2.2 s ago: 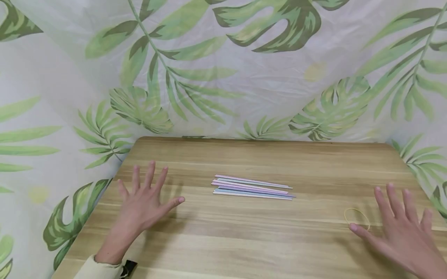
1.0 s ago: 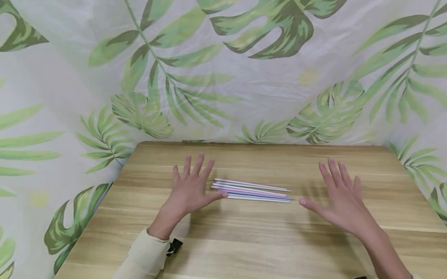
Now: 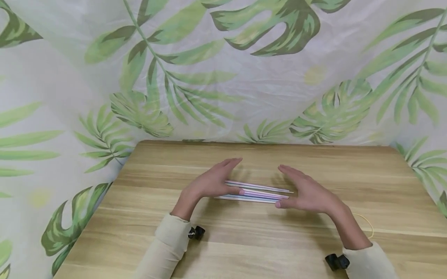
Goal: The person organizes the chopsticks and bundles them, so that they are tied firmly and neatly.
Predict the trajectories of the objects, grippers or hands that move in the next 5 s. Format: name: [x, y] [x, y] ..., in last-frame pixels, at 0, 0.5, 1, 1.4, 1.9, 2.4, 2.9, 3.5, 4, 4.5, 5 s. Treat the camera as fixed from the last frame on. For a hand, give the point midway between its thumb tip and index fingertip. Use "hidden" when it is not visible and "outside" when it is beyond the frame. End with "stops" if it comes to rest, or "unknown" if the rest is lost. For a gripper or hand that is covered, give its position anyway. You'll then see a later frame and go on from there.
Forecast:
bundle of pastel chopsticks: [253, 192] [253, 192] [254, 194] [256, 198] [257, 200] stops
left hand: [234, 174] [223, 181] [224, 191] [227, 198] [227, 199] [227, 203] [228, 203] [231, 203] stops
right hand: [269, 183] [273, 188] [269, 193] [268, 196] [270, 201] [271, 204] [271, 204] [271, 206] stops

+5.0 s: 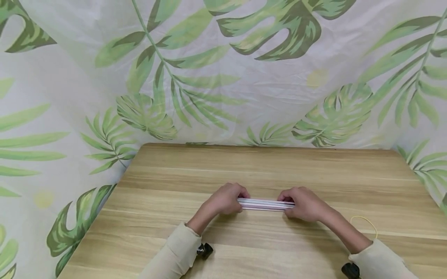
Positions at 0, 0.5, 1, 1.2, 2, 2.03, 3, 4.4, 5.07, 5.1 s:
bundle of pastel chopsticks: [262, 205] [262, 206] [263, 206] [263, 205] [263, 201] [263, 201] [260, 195] [264, 199] [264, 194] [264, 194]
left hand: [236, 205] [235, 206] [235, 206] [237, 205] [236, 206] [236, 206] [236, 197] [238, 200] [242, 195] [242, 194]
right hand: [272, 210] [273, 211] [273, 211] [274, 211] [274, 207] [274, 206] [272, 198] [274, 206] stops

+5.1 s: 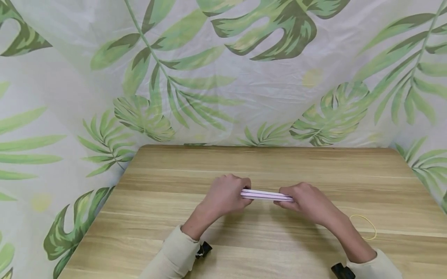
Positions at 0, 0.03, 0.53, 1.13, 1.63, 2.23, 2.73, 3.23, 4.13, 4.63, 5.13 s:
right hand: [272, 203] [272, 203] [274, 202] [276, 203] [275, 197] [280, 178] [279, 173] [282, 169] [280, 171] [273, 177] [271, 177]

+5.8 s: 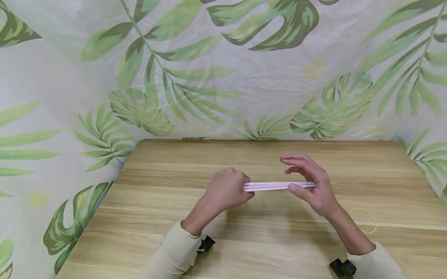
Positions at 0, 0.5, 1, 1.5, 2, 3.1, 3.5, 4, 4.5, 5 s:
bundle of pastel chopsticks: [269, 186] [262, 184] [261, 184] [261, 186] stops
yellow rubber band: [363, 221] [363, 221] [363, 221] [363, 221] [363, 221] [363, 221] [363, 221] [361, 221] [349, 206] [320, 190]
right hand: [277, 173] [309, 167] [348, 194] [365, 207] [355, 209] [348, 210] [346, 210] [346, 208] [333, 195] [310, 183]

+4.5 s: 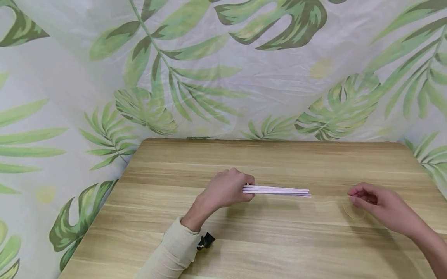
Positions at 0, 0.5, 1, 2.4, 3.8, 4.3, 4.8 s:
bundle of pastel chopsticks: [265, 190] [267, 189] [268, 187] [265, 179] [266, 174] [265, 172] [264, 167]
yellow rubber band: [356, 208] [327, 191] [309, 189] [295, 184] [296, 185] [290, 191] [300, 181]
left hand: [241, 194] [243, 193] [245, 191] [245, 185] [247, 182] [244, 182] [244, 179]
right hand: [339, 196] [315, 184] [299, 181] [288, 191] [283, 199] [271, 203] [286, 177]

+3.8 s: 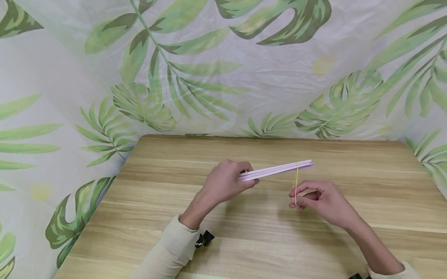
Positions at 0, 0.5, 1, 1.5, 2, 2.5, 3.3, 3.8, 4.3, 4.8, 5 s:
bundle of pastel chopsticks: [266, 172] [264, 170] [264, 166] [265, 166] [268, 172] [271, 178] [275, 178] [270, 170] [266, 168] stops
yellow rubber band: [296, 184] [290, 191] [301, 180] [296, 184] [311, 182] [314, 181] [307, 185] [301, 181] stops
right hand: [283, 198] [271, 202] [287, 176] [282, 180] [298, 170] [298, 172] [294, 187] [287, 190] [281, 188] [281, 182] [283, 190]

